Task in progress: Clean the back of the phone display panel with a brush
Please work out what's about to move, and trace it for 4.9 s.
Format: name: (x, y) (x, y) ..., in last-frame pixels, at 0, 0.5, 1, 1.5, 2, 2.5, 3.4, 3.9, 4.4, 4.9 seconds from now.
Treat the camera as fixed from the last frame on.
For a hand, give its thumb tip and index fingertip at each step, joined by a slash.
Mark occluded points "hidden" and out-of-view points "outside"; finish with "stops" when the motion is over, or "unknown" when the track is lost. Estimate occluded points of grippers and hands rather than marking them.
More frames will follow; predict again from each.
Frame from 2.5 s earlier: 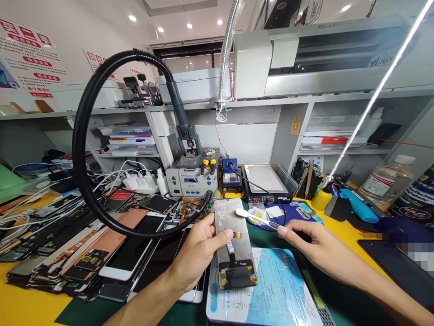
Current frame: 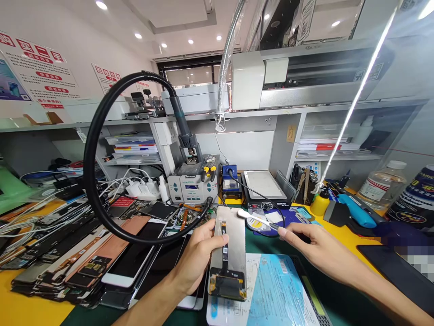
phone display panel: (229, 253) (229, 257) (232, 259) (233, 254) (234, 253) (219, 232) (204, 221) (206, 218) (220, 250) (222, 253)
white and gray toothbrush: (272, 225) (272, 224) (275, 219) (279, 220) (277, 231) (285, 230) (278, 239) (285, 229) (282, 230) (279, 227)
left hand: (232, 234)/(236, 222) (234, 238)/(240, 226) (237, 244)/(236, 244) (233, 245)/(222, 257) (234, 249)/(222, 265) (209, 244)/(230, 228) (200, 235)/(223, 222) (205, 226)/(219, 213) (220, 237)/(204, 255) (224, 242)/(214, 260)
right hand: (278, 230)/(294, 249) (278, 230)/(287, 248) (280, 227)/(285, 242) (287, 225)/(291, 247) (282, 235)/(291, 256) (291, 234)/(289, 256) (283, 239)/(294, 259) (291, 234)/(293, 246) (287, 237)/(288, 244) (286, 234)/(287, 239)

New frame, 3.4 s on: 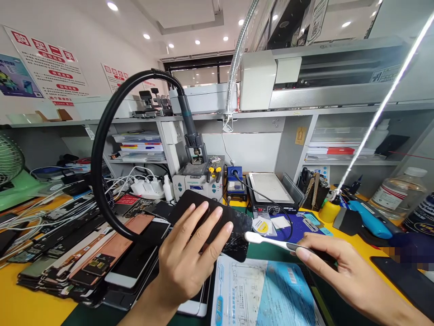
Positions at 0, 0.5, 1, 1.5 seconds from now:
phone display panel: (212, 225) (213, 221) (227, 256) (230, 259)
white and gray toothbrush: (288, 246) (296, 236) (292, 237) (289, 234)
left hand: (207, 239)/(231, 226) (212, 229)/(227, 216) (228, 242)/(210, 260) (232, 247)/(220, 266)
right hand: (294, 247)/(304, 269) (302, 242)/(303, 254) (298, 245)/(298, 252) (296, 242)/(297, 247)

